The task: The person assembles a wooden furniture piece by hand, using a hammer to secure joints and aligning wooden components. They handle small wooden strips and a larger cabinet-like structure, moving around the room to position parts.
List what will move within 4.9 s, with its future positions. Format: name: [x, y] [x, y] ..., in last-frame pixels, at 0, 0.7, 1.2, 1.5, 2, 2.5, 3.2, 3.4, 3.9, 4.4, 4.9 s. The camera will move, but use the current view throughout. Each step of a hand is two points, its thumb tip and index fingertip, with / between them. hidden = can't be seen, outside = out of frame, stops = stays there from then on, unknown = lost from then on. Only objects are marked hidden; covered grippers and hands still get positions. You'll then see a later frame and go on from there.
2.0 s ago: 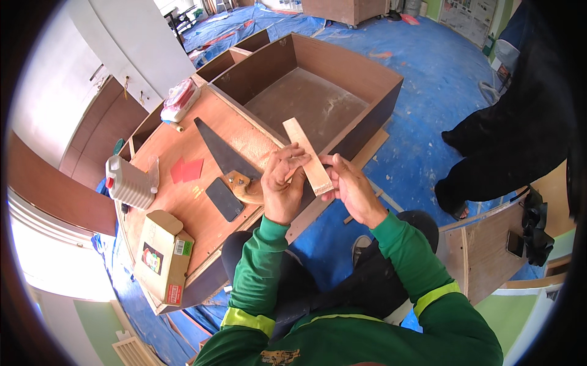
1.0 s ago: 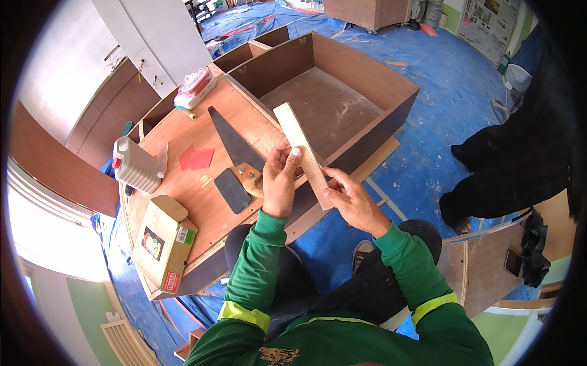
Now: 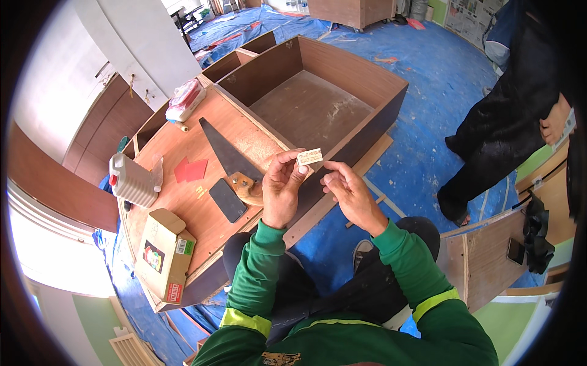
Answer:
thick pale plywood strip: [308, 160] [317, 162] [313, 170] [319, 175] [340, 181] [342, 179] [336, 185] [334, 187] [328, 184] [333, 184] [329, 184]
left hand: [305, 168]/[301, 153] [309, 168]/[308, 154] [317, 175]/[321, 157] [323, 179]/[325, 160] [346, 204]/[332, 184] [342, 203]/[333, 184] [309, 204]/[296, 177] [282, 210]/[277, 201] [274, 195]/[267, 185] [243, 323]/[242, 319] [270, 355]/[280, 354]
right hand: [325, 177]/[324, 167] [352, 158]/[332, 155] [362, 150]/[346, 145] [357, 154]/[348, 154] [334, 173]/[338, 170] [332, 176]/[337, 171] [342, 152]/[344, 147] [338, 153]/[342, 147] [332, 150]/[334, 144] [342, 148]/[343, 142] [329, 147]/[331, 144]

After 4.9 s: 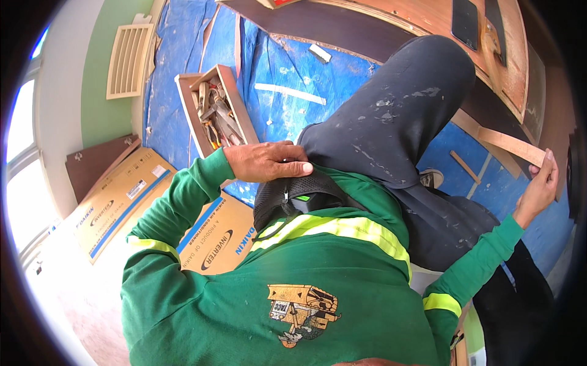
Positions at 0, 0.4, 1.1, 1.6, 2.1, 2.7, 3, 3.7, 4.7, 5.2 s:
thick pale plywood strip: [514, 145] [512, 134] [510, 133] [511, 133] [525, 140] [503, 157] [480, 149] [558, 168] outside outside
left hand: [311, 168]/[305, 168] [301, 174]/[303, 174] [296, 174]/[302, 175] [301, 169]/[301, 174] [367, 113]/[363, 92] [404, 145]/[407, 129] [428, 176]/[419, 162] [114, 135]/[126, 112] [120, 202]/[127, 201] [107, 133]/[115, 137]
right hand: [550, 153]/[546, 148] [547, 138]/[543, 135] [546, 136]/[541, 132] [545, 138]/[541, 135] [556, 150]/[551, 146] [498, 152]/[502, 153] [475, 147]/[479, 145] unknown

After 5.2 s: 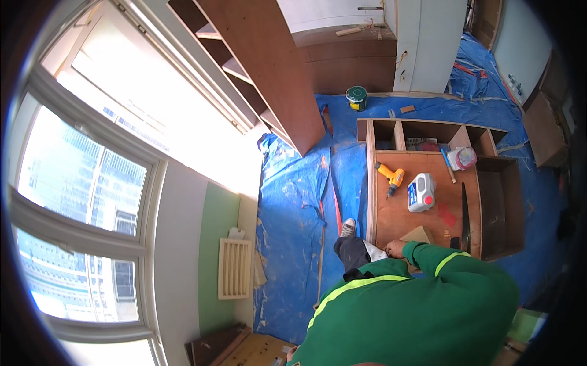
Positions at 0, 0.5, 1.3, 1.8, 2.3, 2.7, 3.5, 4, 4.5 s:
thick pale plywood strip: [382, 251] [380, 199] [374, 185] [370, 176] [344, 187] [342, 164] [336, 122] [348, 110] [335, 119]
flat light-brown wooden strip: [349, 31] [349, 31] [349, 31] [349, 31] [349, 31] [349, 31] [332, 77] [354, 93] [393, 107]
left hand: [299, 341]/[299, 341] [244, 206]/[243, 206] [347, 101]/[353, 101] [348, 85]/[349, 85] [334, 62]/[332, 63] [334, 43]/[329, 40] [324, 60]/[326, 63] [352, 64]/[359, 67] [371, 63]/[378, 64]
right hand: [389, 254]/[388, 255] [388, 195]/[389, 194] [353, 234]/[354, 239] [373, 174]/[374, 176] [349, 191]/[347, 193] [347, 151]/[343, 155] [339, 123]/[338, 128] [348, 114]/[349, 118] [338, 121]/[338, 126]

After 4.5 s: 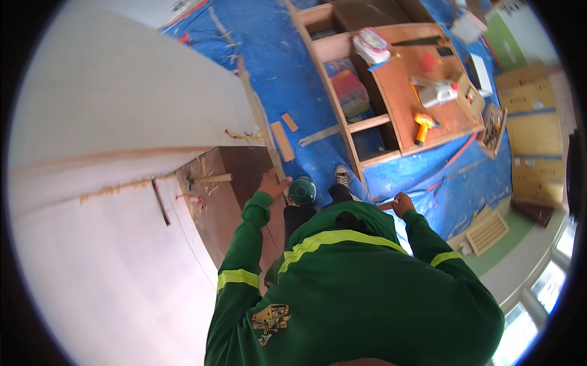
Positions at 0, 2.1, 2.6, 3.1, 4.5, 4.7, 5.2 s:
thick pale plywood strip: [388, 206] hidden hidden hidden hidden hidden [495, 139]
left hand: [291, 179]/[273, 167] [265, 203]/[259, 201] [298, 177]/[294, 180] [323, 162]/[315, 164] [489, 143]/[486, 136] [493, 142]/[489, 134] [502, 154]/[499, 146]
right hand: [392, 201]/[395, 199] [379, 245]/[376, 248] [395, 235]/[390, 237] [399, 234]/[401, 236] [505, 212]/[502, 213] [508, 200]/[504, 202] [496, 200]/[493, 203]

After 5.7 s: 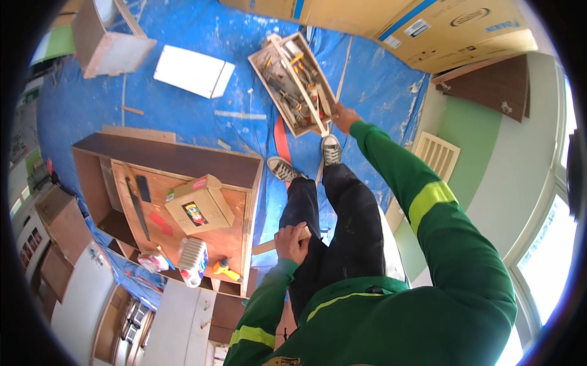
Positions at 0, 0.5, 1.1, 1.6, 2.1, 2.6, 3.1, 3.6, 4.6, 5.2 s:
thick pale plywood strip: [278, 242] [271, 245] [279, 257] [292, 286] [286, 319] [273, 347] [252, 353] [227, 343] [248, 345] [247, 341]
wooden sanding block: hidden [323, 98] [396, 132] [388, 185] hidden hidden hidden [238, 285] [250, 316] [250, 336]
left hand: [306, 237]/[305, 223] [295, 239]/[288, 226] [308, 238]/[299, 227] [290, 283]/[282, 281] [289, 321]/[284, 314] [273, 349]/[270, 343] [252, 357]/[246, 350] [230, 345]/[225, 341] [243, 342]/[238, 340] [247, 338]/[241, 336]
right hand: [332, 118]/[336, 106] [323, 100]/[321, 97] [390, 133]/[390, 122] [387, 178]/[389, 176] [341, 191]/[345, 186] [281, 256]/[286, 247] [256, 287]/[260, 283] [235, 286]/[241, 284] [248, 317]/[255, 312] [245, 339]/[248, 331]

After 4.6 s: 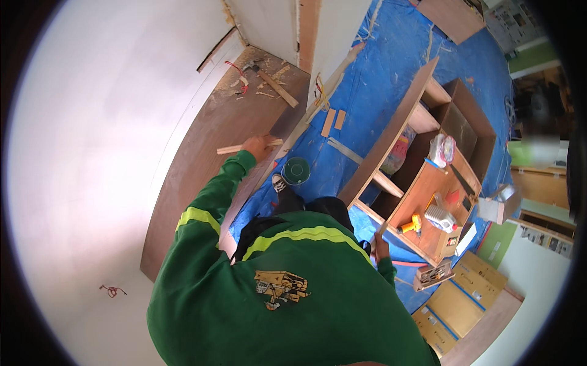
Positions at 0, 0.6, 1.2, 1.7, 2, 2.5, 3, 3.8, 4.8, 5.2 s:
thick pale plywood strip: [249, 146] [246, 140] [241, 149] [238, 148] [238, 151] stops
wooden sanding block: [379, 237] [281, 170] [278, 173] [272, 170] [268, 166] stops
left hand: [273, 149]/[277, 139] [261, 150]/[271, 141] [261, 160]/[267, 150] [257, 163]/[261, 152] [255, 163]/[261, 156] [256, 164]/[260, 160] stops
right hand: [376, 231]/[370, 237] [282, 162]/[283, 165] [281, 164]/[276, 170] [274, 162]/[271, 167] stops

